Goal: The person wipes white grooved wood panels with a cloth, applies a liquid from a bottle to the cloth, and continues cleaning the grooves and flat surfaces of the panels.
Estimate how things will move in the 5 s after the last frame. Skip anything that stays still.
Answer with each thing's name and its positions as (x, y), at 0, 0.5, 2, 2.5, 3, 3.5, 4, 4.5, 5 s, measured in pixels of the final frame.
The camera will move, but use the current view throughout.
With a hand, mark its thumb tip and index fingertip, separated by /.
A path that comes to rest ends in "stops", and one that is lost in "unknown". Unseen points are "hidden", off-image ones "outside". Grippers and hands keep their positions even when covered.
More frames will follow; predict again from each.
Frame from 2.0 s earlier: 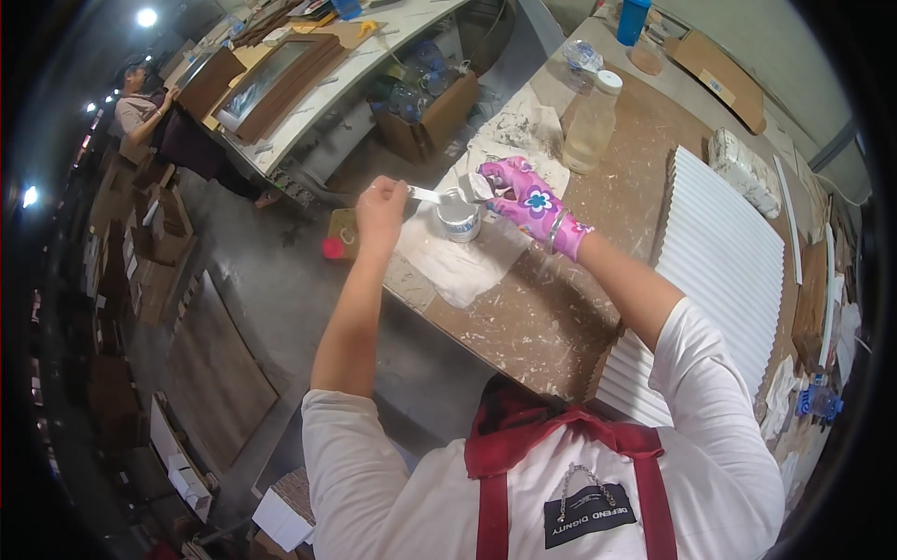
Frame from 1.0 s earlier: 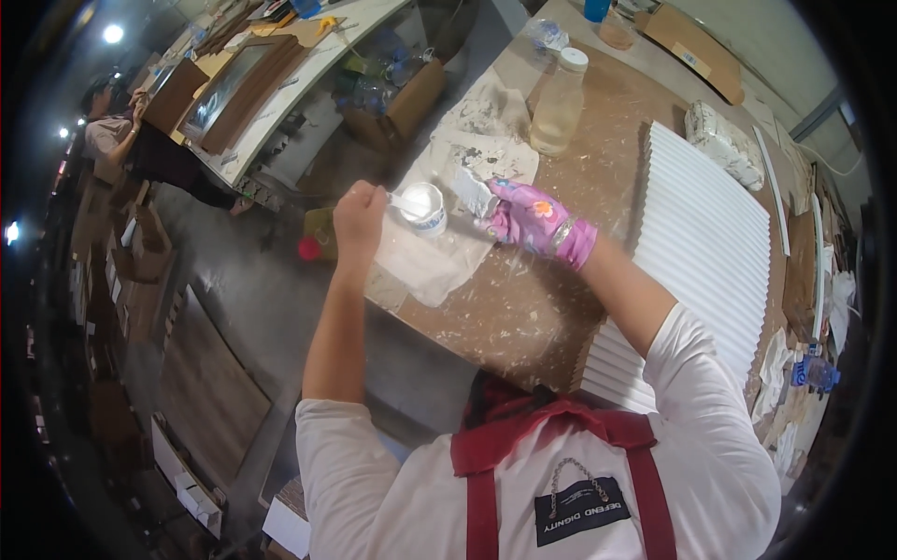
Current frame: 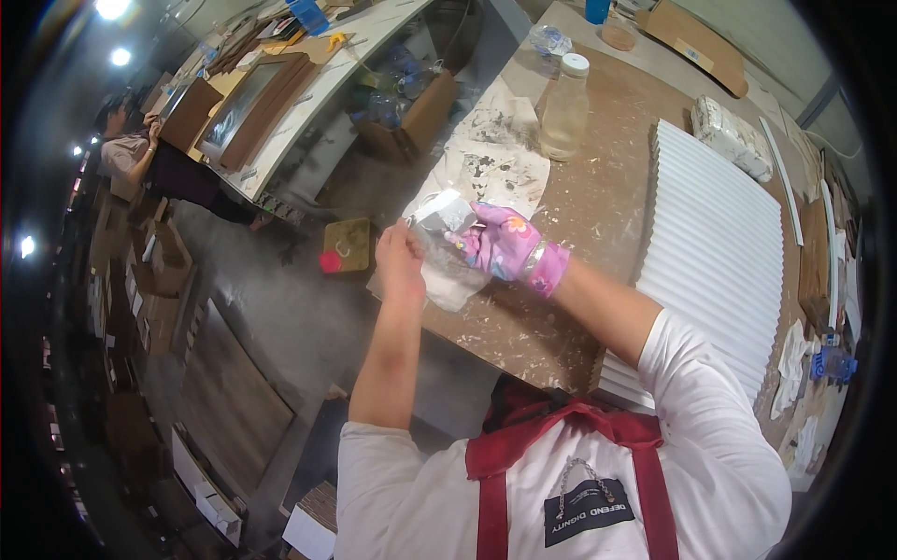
small white-coated sponge block: (451, 213) (457, 211) (444, 184) (437, 216) (439, 220) (453, 209) (434, 203) (448, 194) (469, 208)
small thin spatula: (426, 210) (423, 213) (403, 212) (416, 226) (421, 231) (422, 216) (425, 217) stops
left hand: (397, 220)/(400, 229) (399, 225)/(399, 237) (373, 217)/(379, 230) (403, 235)/(404, 243) (405, 237)/(412, 250) (397, 221)/(402, 233) (412, 205)/(406, 216) (422, 205)/(418, 211) (412, 208)/(408, 213)
right hand: (478, 204)/(455, 210) (482, 204)/(462, 209) (457, 178)/(453, 187) (461, 204)/(447, 211) (461, 212)/(442, 217) (469, 201)/(459, 206) (453, 213)/(448, 192) (464, 198)/(455, 190) (490, 202)/(476, 201)

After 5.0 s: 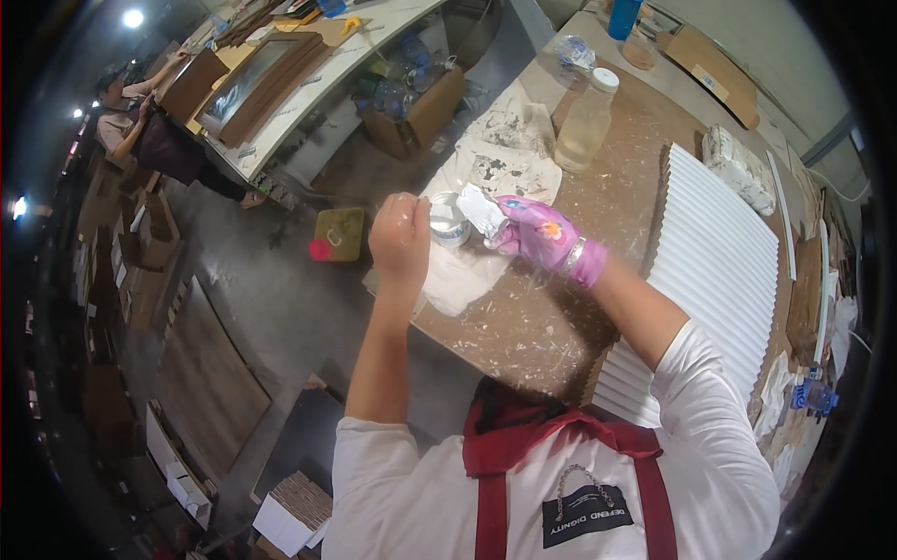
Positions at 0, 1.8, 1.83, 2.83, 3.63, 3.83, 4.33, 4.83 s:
small white-coated sponge block: (481, 211) (506, 221) (508, 223) (509, 236) (524, 239) (537, 239) (556, 247) (650, 267)
left hand: (423, 205)/(418, 209) (439, 218)/(435, 216) (448, 219)/(445, 215) (475, 231)/(472, 224) (456, 240)/(456, 240) (428, 273)/(428, 276) (379, 356)/(378, 359) (378, 366)/(379, 368)
right hand: (504, 207)/(487, 205) (533, 211)/(509, 208) (534, 213)/(510, 209) (532, 224)/(507, 224) (551, 229)/(523, 232) (559, 229)/(529, 227) (579, 238)/(544, 236) (672, 271)/(638, 253)

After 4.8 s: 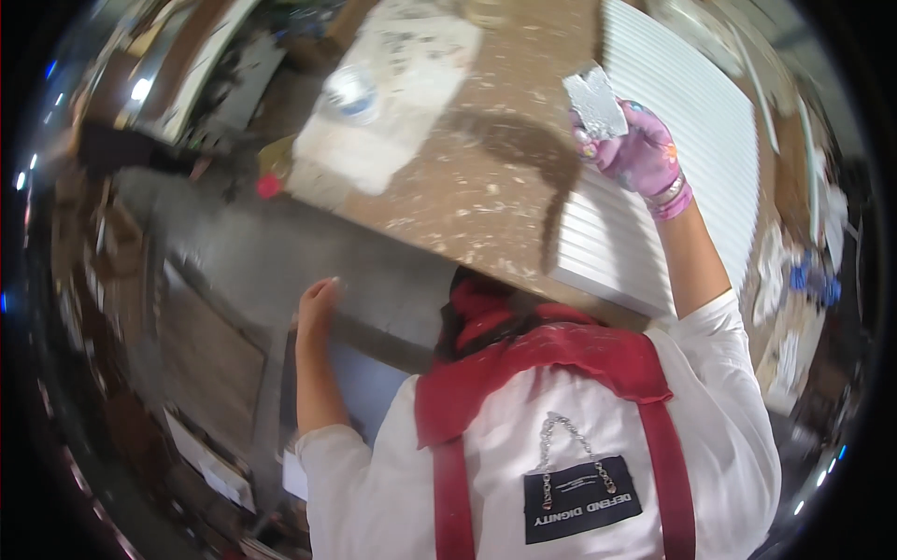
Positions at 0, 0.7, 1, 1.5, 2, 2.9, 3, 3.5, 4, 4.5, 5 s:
small white-coated sponge block: (596, 104) (778, 406) (707, 487) (684, 470) (674, 461) (730, 417) (739, 405) (764, 310) (618, 220) (710, 237) (752, 297)
left hand: (332, 282)/(335, 283) (545, 327)/(541, 325) (628, 366)/(626, 367) (655, 349)/(654, 349) (665, 342)/(664, 341) (652, 368)/(645, 369) (658, 359)/(649, 363) (546, 266)/(537, 238) (545, 277)/(530, 217) (557, 281)/(540, 222) (545, 281)/(536, 218)
right hand: (624, 104)/(579, 91) (776, 425)/(783, 396) (705, 494)/(710, 476) (683, 480)/(687, 462) (674, 473)/(676, 455) (728, 432)/(734, 406) (737, 419)/(744, 393) (765, 333)/(769, 304) (628, 254)/(633, 208) (692, 246)/(694, 219) (728, 284)/(726, 281)

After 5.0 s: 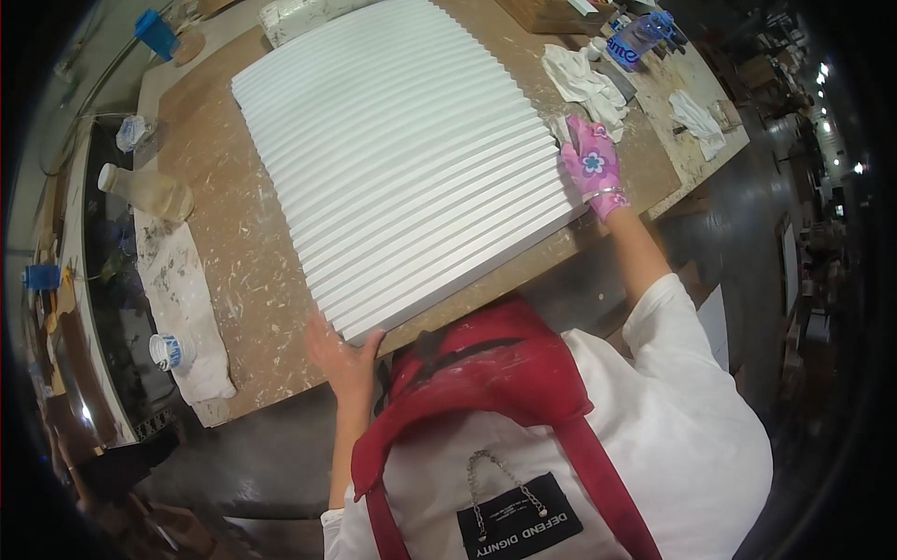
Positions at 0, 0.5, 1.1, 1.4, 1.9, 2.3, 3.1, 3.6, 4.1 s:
small white-coated sponge block: (566, 133) (377, 226) (359, 270) (357, 302) (381, 295) (516, 199) (579, 151) (458, 192) (464, 165)
left hand: (378, 335)/(318, 310) (378, 328)/(316, 307) (375, 329)/(328, 311) (376, 327)/(327, 308) (378, 328)/(324, 313) (371, 331)/(314, 308) (365, 334)/(312, 307) (364, 336)/(308, 304) (359, 341)/(307, 302)
right hand: (528, 155)/(528, 153) (405, 245)/(394, 227) (387, 297)/(360, 281) (385, 324)/(367, 307) (425, 295)/(399, 282) (530, 222)/(525, 203) (572, 170)/(563, 144) (479, 209)/(478, 204) (492, 167)/(483, 154)

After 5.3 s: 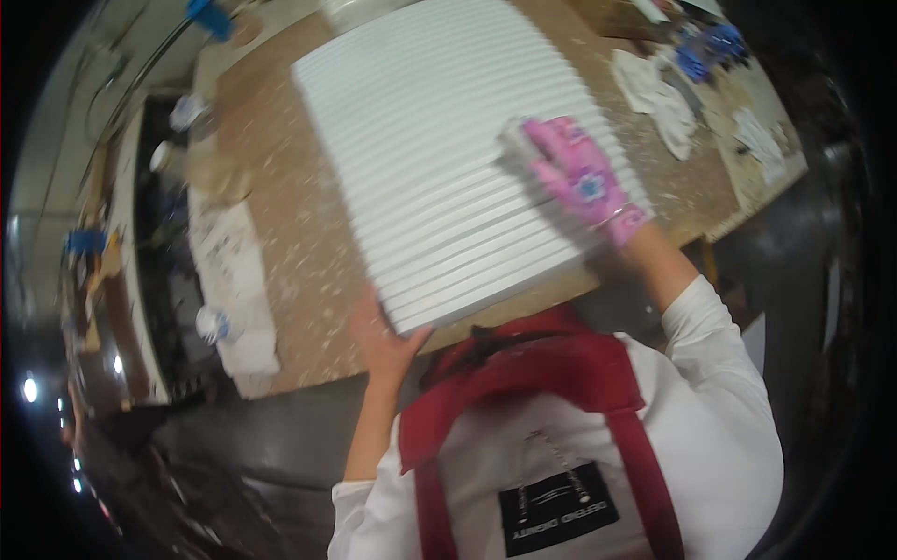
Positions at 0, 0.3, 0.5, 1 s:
small white-coated sponge block: (517, 140) (395, 181) (343, 223) (375, 151)
left hand: (432, 329)/(374, 286) (434, 326)/(377, 287) (435, 326)/(377, 287) (306, 234)/(291, 217)
right hand: (535, 171)/(523, 131) (412, 201)/(398, 186) (376, 217)/(363, 206) (382, 180)/(375, 172)

